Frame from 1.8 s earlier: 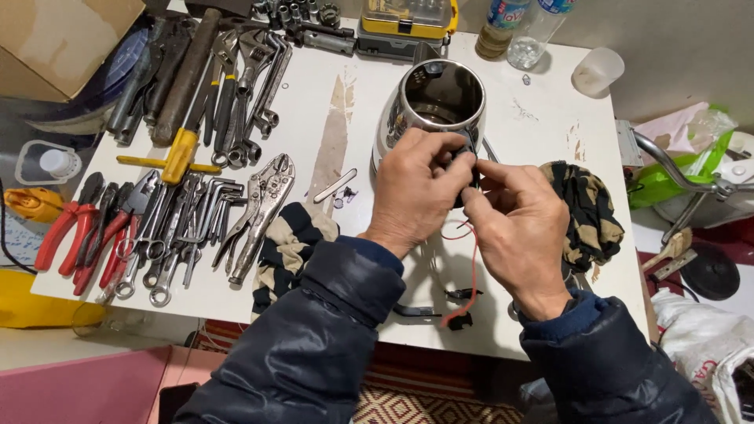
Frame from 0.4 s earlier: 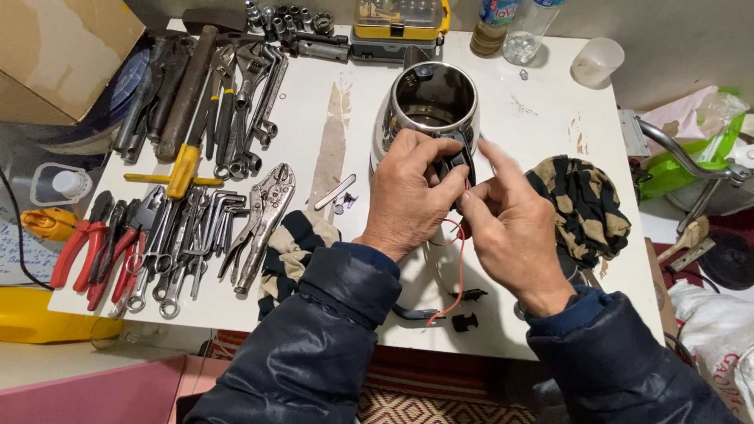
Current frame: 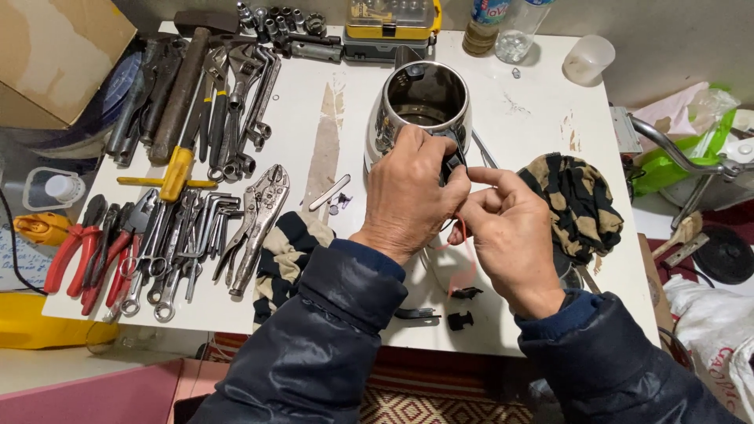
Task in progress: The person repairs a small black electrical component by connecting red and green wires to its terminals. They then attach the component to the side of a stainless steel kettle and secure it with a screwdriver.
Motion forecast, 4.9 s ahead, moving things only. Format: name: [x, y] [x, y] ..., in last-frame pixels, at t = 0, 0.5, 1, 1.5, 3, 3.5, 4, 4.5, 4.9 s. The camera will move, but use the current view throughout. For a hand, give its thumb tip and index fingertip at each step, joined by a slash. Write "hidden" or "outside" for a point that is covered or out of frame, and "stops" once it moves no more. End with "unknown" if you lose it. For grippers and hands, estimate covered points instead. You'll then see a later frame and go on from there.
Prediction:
right hand: [461, 200]/[465, 171] [459, 187]/[454, 172] [460, 190]/[457, 172] [463, 183]/[475, 171] [459, 195]/[455, 187] [484, 168]/[480, 160] [454, 150]/[457, 150] [455, 155]/[455, 150] [453, 160]/[455, 150]

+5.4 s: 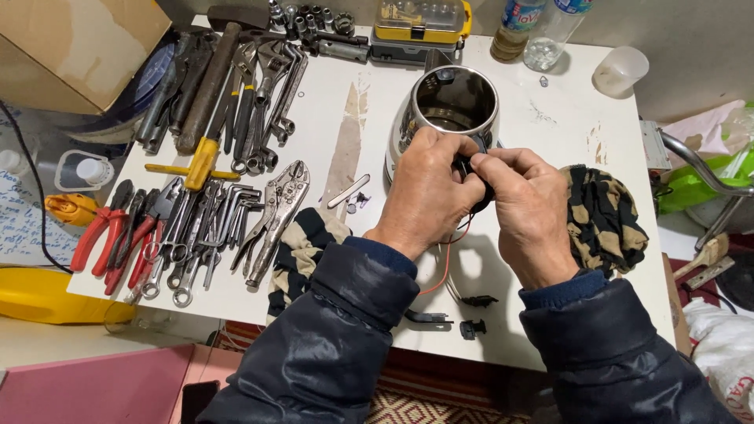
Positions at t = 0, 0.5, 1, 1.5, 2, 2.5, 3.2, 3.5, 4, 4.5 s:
black rocker switch with red and green wires: [467, 166] [467, 163] [470, 167] [477, 167] [486, 174] [479, 169] [478, 164] stops
left hand: [472, 173]/[474, 149] [465, 176]/[469, 148] [475, 175]/[469, 152] [479, 176]/[469, 157] [479, 179]/[488, 169] [474, 180]/[478, 140] [481, 168]/[476, 148] [480, 170]/[473, 148] [475, 167]/[462, 144] [480, 165]/[460, 157]
right hand: [475, 158]/[480, 153] [477, 157]/[482, 153] [481, 158]/[493, 148] [490, 170]/[487, 146] [490, 174]/[485, 152] [489, 169]/[482, 149] [492, 169]/[489, 153] [488, 165]/[485, 152] stops

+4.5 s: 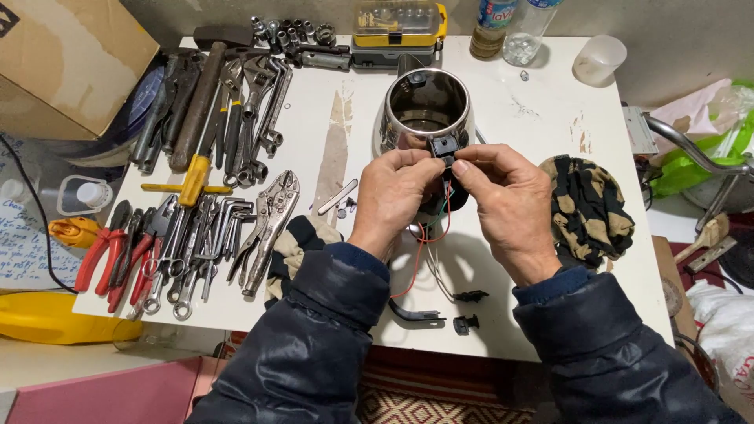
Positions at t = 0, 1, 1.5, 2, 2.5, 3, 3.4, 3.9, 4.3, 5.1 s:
left hand: [450, 166]/[433, 159] [445, 164]/[434, 162] [450, 161]/[440, 162] [449, 158]/[439, 161] [447, 158]/[439, 162] [447, 158]/[439, 162] [459, 157]/[443, 163] [461, 155]/[449, 166] [462, 158]/[448, 162] [444, 164]/[437, 164]
right hand: [457, 160]/[458, 149] [453, 161]/[461, 149] [453, 163]/[461, 148] [456, 159]/[461, 146] [456, 162]/[462, 146] [455, 161]/[461, 147] [457, 168]/[468, 145] [449, 187]/[463, 162] [448, 184]/[462, 166] [456, 153]/[462, 149]

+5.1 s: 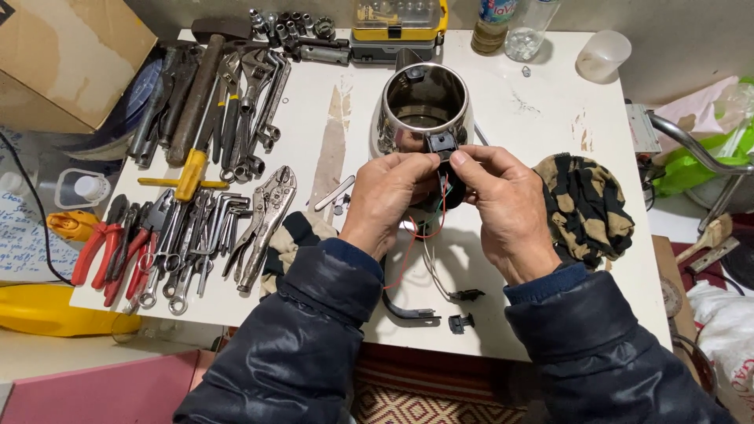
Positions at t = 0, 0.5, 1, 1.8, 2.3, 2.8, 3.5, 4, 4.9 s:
left hand: [439, 162]/[433, 162] [442, 156]/[433, 162] [439, 159]/[431, 162] [453, 157]/[435, 166] [450, 159]/[431, 166] [450, 165]/[432, 169] [451, 157]/[433, 163] [447, 157]/[433, 163] [451, 164]/[443, 181]
right hand: [451, 151]/[458, 147] [447, 155]/[454, 147] [450, 156]/[455, 149] [456, 162]/[457, 149] [451, 169]/[457, 151] [444, 164]/[456, 151] stops

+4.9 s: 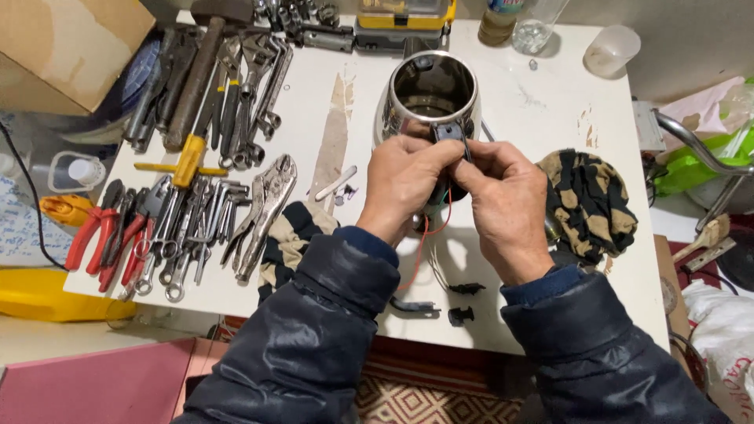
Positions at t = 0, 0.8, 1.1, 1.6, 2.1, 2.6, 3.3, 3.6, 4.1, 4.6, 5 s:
black rocker switch with red and green wires: [455, 159] [455, 153] [457, 152] [456, 154] [460, 177] [463, 191] [464, 211] [466, 212] [464, 217] [466, 223] [466, 223]
left hand: [460, 154]/[451, 172] [456, 146]/[443, 161] [455, 146]/[442, 160] [454, 139]/[443, 157] [454, 144]/[437, 154] [456, 200]/[449, 169] [456, 227]/[455, 191] [460, 230]/[459, 194] [460, 236]/[467, 204] [464, 238]/[470, 214] [463, 237]/[470, 218]
right hand: [449, 153]/[461, 143] [452, 160]/[462, 143] [453, 157]/[463, 142] [447, 164]/[460, 144] [453, 185]/[476, 181] [485, 193]/[482, 190] [475, 216]/[479, 214] [481, 216]/[485, 218] [486, 226]/[477, 213] [488, 231]/[482, 232] [489, 232]/[484, 227]

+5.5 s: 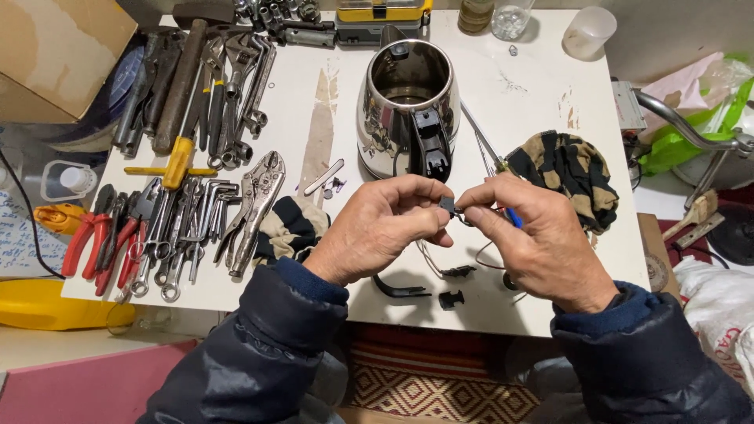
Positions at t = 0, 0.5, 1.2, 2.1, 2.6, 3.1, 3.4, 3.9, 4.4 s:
black rocker switch with red and green wires: [448, 206] [448, 210] [447, 208] [488, 182] [493, 184] [490, 192] [486, 195] [480, 199] [483, 208]
left hand: [446, 215]/[456, 200] [447, 215]/[454, 210] [442, 213]/[440, 211] [433, 241]/[404, 228] [440, 238]/[432, 236] [445, 223]/[442, 223] [449, 230]/[442, 220] [456, 236]/[446, 223] [452, 241]/[445, 225]
right hand: [469, 210]/[459, 210] [470, 214]/[458, 219] [452, 216]/[450, 210] [493, 192]/[492, 201] [499, 196]/[499, 203] [495, 204]/[494, 209] [492, 206]/[492, 209] [487, 211]/[484, 212] [484, 219]/[483, 209]

